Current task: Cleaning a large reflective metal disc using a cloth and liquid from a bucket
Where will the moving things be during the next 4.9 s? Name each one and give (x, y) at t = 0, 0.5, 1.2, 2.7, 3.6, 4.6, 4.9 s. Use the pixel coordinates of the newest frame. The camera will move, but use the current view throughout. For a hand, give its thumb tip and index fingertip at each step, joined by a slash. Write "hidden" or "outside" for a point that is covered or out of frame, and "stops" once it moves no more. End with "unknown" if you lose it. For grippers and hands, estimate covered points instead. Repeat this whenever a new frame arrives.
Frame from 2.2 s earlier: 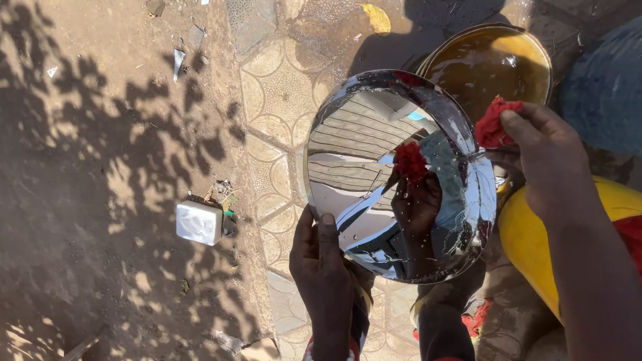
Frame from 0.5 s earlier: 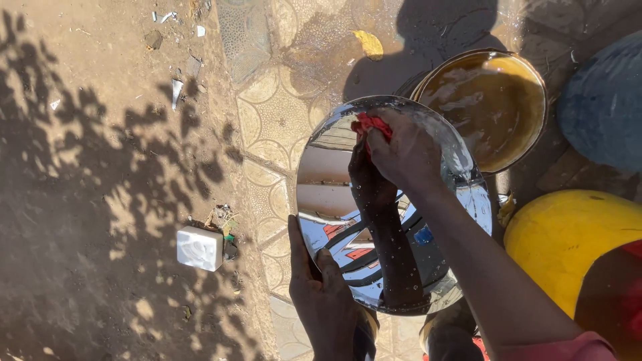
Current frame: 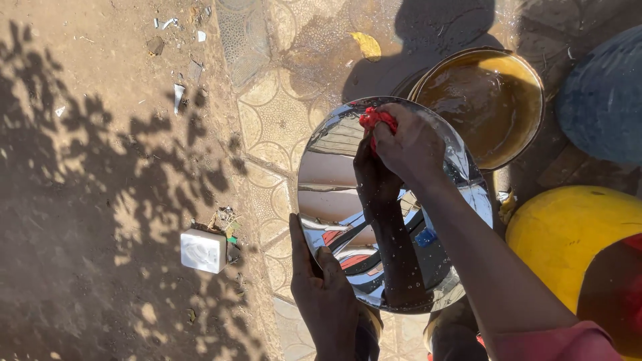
round reflective metal disc: (395, 206) (390, 209) (393, 210) (391, 207) (388, 205) (411, 208) (409, 209)
red wiping cloth: (380, 121) (379, 133) (383, 159) (385, 152) (404, 117) (451, 173) (447, 150)
left hand: (322, 256)/(291, 219) (318, 257)/(287, 219) (319, 257)/(289, 220) (318, 255)/(288, 217) (320, 255)/(290, 217) (358, 272)/(354, 251) (356, 288)/(353, 259)
right hand: (379, 130)/(375, 119) (362, 131)/(377, 132) (382, 140)/(378, 117) (382, 131)/(370, 122) (405, 127)/(408, 136) (451, 186)/(456, 170) (437, 164)/(451, 143)

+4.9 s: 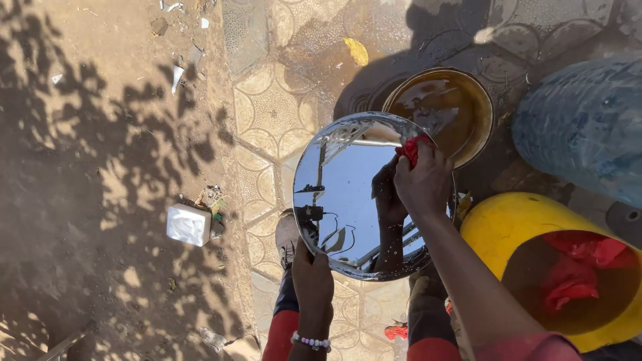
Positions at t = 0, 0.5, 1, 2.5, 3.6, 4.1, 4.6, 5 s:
round reflective metal disc: (374, 196) (372, 191) (382, 191) (388, 188) (363, 185) (363, 187) (362, 183) (366, 176)
red wiping cloth: (414, 148) (313, 150) (308, 185) (391, 124) (474, 122) (452, 125) (420, 154) (399, 115)
left hand: (322, 257)/(323, 234) (328, 254)/(328, 227) (338, 257)/(322, 224) (335, 252)/(324, 224) (313, 252)/(294, 224) (307, 251)/(290, 219) (311, 250)/(294, 220) (316, 248)/(295, 221)
right hand: (404, 159)/(419, 142) (309, 165)/(308, 159) (308, 198)/(305, 188) (390, 142)/(391, 125) (461, 119)/(473, 109) (442, 124)/(441, 107) (421, 176)/(426, 158) (403, 138)/(406, 125)

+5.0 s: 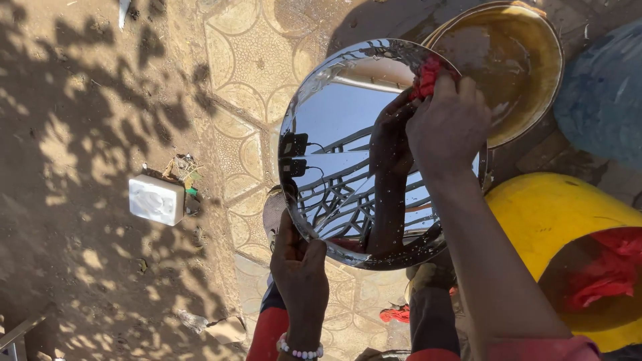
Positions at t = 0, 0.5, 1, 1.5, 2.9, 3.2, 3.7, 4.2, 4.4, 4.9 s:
round reflective metal disc: (382, 154) (378, 160) (380, 156) (380, 159) (387, 151) (385, 153) (385, 146) (382, 145) stops
red wiping cloth: (429, 76) (294, 142) (331, 78) (454, 169) (462, 141) (466, 162) (451, 156) (353, 79) (432, 87) (441, 73)
left hand: (318, 243)/(291, 209) (320, 238)/(292, 204) (321, 244)/(301, 206) (313, 244)/(293, 208) (318, 234)/(300, 209) (319, 231)/(300, 207) (322, 231)/(303, 204) (327, 233)/(300, 206) (327, 234)/(302, 208) (329, 234)/(297, 207)
right hand: (431, 107)/(438, 90) (295, 200)/(283, 165) (331, 96)/(327, 82) (434, 192)/(451, 182) (428, 169)/(453, 152) (420, 174)/(446, 174) (425, 176)/(441, 152) (344, 121)/(334, 96) (412, 133)/(412, 101) (416, 99)/(426, 75)

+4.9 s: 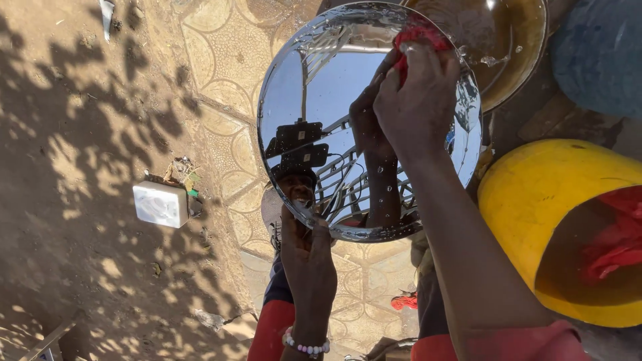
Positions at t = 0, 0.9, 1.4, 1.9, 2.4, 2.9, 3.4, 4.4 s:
round reflective metal disc: (369, 121) (378, 128) (374, 125) (371, 123) (373, 122) (374, 126) (372, 126) (341, 129)
red wiping cloth: (419, 42) (437, 64) (435, 103) (281, 81) (278, 107) (436, 90) (370, 207) (476, 67)
left hand: (320, 222)/(287, 198) (320, 221)/(292, 196) (314, 217)/(288, 190) (315, 217)/(287, 188) (314, 217)/(290, 187) (314, 219)/(292, 190) (314, 221)/(292, 191) (292, 235)/(257, 200)
right hand: (396, 73)/(405, 47) (429, 90)/(432, 62) (408, 135)/(431, 105) (301, 116)/(280, 62) (291, 139)/(278, 99) (431, 116)/(449, 82) (376, 217)/(383, 207) (473, 60)/(465, 61)

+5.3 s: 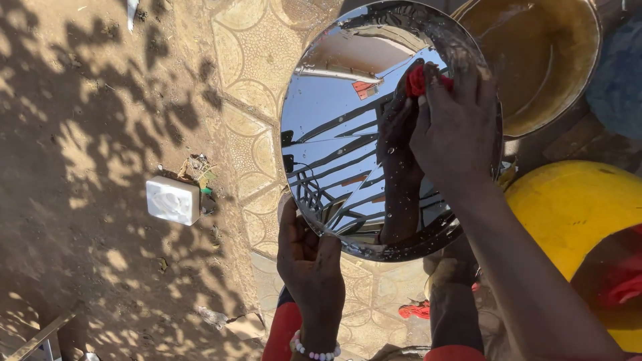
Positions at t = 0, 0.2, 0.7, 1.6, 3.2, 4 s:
round reflective metal disc: (391, 131) (393, 133) (387, 125) (392, 129) (608, 130) (431, 161)
red wiping cloth: (425, 81) (465, 87) (447, 49) (344, 218) hidden (423, 258)
left hand: (331, 238)/(294, 196) (333, 239)/(298, 198) (338, 238)/(301, 198) (325, 226)/(299, 201) (399, 240)/(369, 188) (361, 231)/(347, 229)
right hand: (429, 102)/(429, 75) (465, 97)/(477, 71) (439, 87)/(446, 53) (362, 242)/(345, 224) (558, 246)/(576, 242) (447, 285)/(419, 246)

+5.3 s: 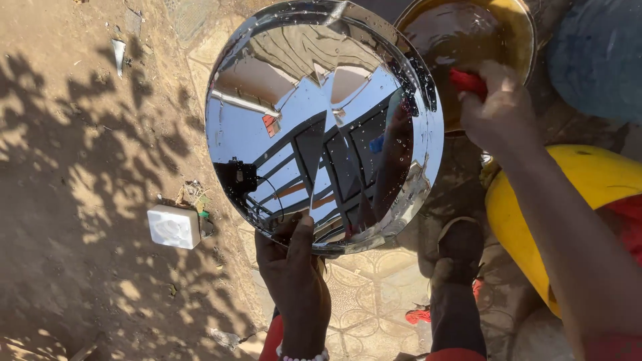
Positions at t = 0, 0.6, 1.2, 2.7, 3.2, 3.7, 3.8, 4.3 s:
red wiping cloth: (467, 82) (386, 52) (344, 233) (376, 137) (350, 209) (336, 200) (373, 182) (370, 210)
left hand: (306, 222)/(293, 217) (310, 221)/(296, 216) (307, 215)/(293, 203) (300, 212)/(290, 201) (296, 211)/(286, 198) (257, 222)/(265, 201) (255, 224)/(263, 199) (250, 220)/(258, 201)
right hand: (470, 98)/(467, 78) (397, 57)/(404, 52) (352, 226)/(375, 250) (377, 163)/(375, 140) (359, 224)/(353, 206) (359, 212)/(343, 192) (387, 214)/(368, 192) (391, 243)/(364, 223)

